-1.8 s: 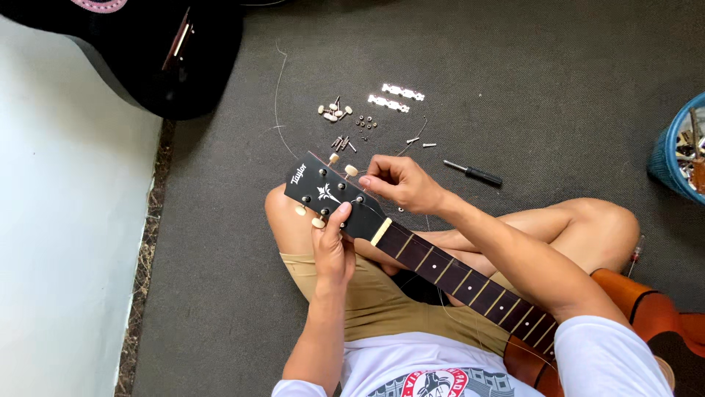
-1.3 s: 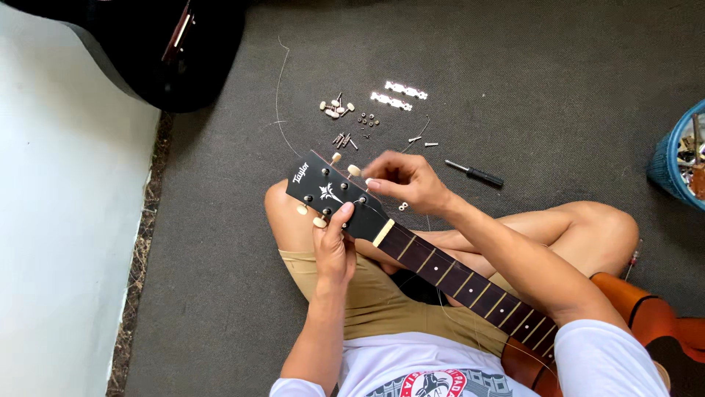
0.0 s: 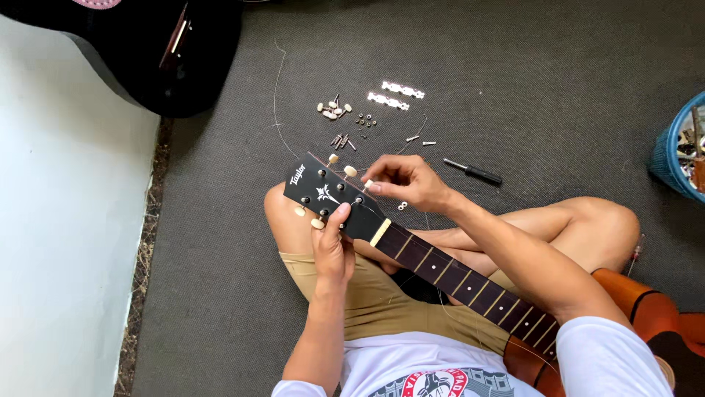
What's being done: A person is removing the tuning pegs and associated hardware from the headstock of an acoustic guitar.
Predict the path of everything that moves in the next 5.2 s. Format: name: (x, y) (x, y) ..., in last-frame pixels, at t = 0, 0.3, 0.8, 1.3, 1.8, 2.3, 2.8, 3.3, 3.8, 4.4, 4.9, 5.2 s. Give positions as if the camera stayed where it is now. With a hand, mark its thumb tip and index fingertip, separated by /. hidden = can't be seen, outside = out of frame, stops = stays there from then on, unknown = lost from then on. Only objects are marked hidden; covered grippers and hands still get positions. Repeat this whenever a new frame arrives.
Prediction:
left hand: (349, 196)/(342, 192) (349, 195)/(340, 190) (349, 196)/(340, 191) (348, 196)/(342, 192) (348, 197)/(341, 193) (342, 208)/(334, 206) (344, 196)/(335, 194) (354, 198)/(344, 193) stops

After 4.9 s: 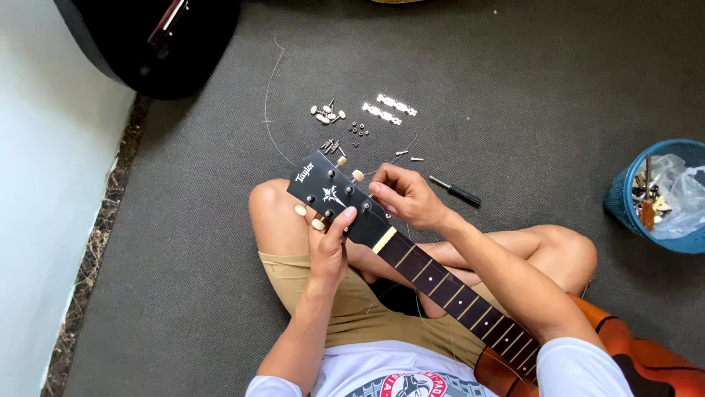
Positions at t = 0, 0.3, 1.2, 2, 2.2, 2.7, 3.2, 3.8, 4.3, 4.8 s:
right hand: (372, 185)/(371, 195) (376, 190)/(368, 183) (368, 189)/(374, 198) (371, 189)/(371, 194) (367, 187)/(369, 195) (379, 192)/(369, 180) (371, 187)/(372, 196) (376, 193)/(368, 181) (369, 187)/(372, 194) (379, 195)/(371, 183)

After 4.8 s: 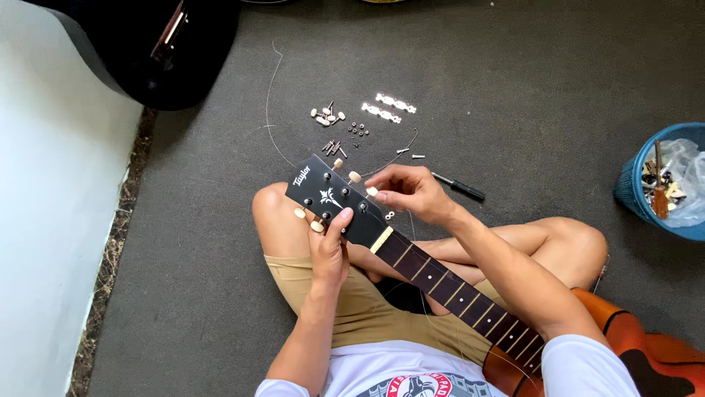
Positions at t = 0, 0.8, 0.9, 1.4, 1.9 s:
right hand: (376, 195)/(367, 183) (370, 192)/(365, 174) (369, 191)/(364, 182) (368, 191)/(363, 187) (364, 188)/(368, 193)

